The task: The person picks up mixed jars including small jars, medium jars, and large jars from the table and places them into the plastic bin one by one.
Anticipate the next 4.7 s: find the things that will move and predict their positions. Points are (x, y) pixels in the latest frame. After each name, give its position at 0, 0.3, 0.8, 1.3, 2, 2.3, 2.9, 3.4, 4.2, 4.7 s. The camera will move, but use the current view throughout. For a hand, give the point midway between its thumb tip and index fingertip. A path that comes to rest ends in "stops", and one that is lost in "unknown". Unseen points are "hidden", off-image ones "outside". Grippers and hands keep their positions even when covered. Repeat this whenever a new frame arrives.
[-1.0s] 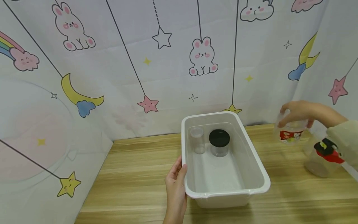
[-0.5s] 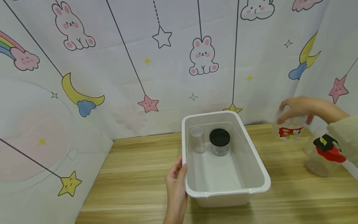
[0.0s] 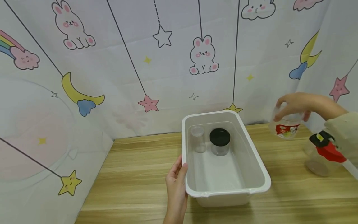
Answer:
clear plastic jar with red label: (287, 122) (284, 121) (280, 120) (277, 117) (269, 114) (265, 114) (257, 114) (251, 114) (237, 117) (230, 121)
right hand: (271, 113) (267, 112) (264, 111) (261, 109) (252, 106) (247, 106) (239, 106) (234, 107) (221, 111) (215, 115)

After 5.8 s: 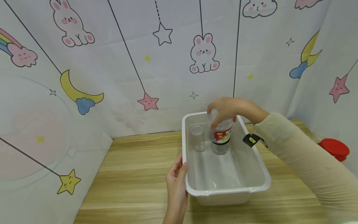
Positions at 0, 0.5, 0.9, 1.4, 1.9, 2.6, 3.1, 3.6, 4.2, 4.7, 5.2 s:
clear plastic jar with red label: (220, 128) (217, 131) (215, 134) (213, 137) (209, 139) (206, 142) (204, 143) (204, 145) (203, 146) stops
right hand: (206, 121) (203, 125) (201, 128) (198, 132) (195, 134) (192, 137) (190, 139) (190, 141) stops

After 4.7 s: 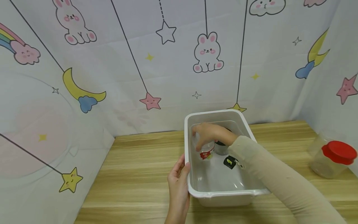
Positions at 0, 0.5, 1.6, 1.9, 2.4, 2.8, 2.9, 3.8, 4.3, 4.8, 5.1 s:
clear plastic jar with red label: (205, 147) (205, 148) (206, 151) (206, 152) (207, 153) (207, 155) stops
right hand: (191, 142) (192, 143) (192, 145) (192, 146) (193, 147) (193, 149) stops

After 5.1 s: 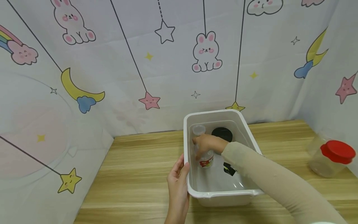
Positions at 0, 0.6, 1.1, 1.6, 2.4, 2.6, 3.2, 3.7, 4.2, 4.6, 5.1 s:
right hand: (191, 151) (191, 148) (193, 143) (194, 139) (199, 131) (201, 130) (208, 125) (213, 123) (222, 118) (228, 117) (239, 114)

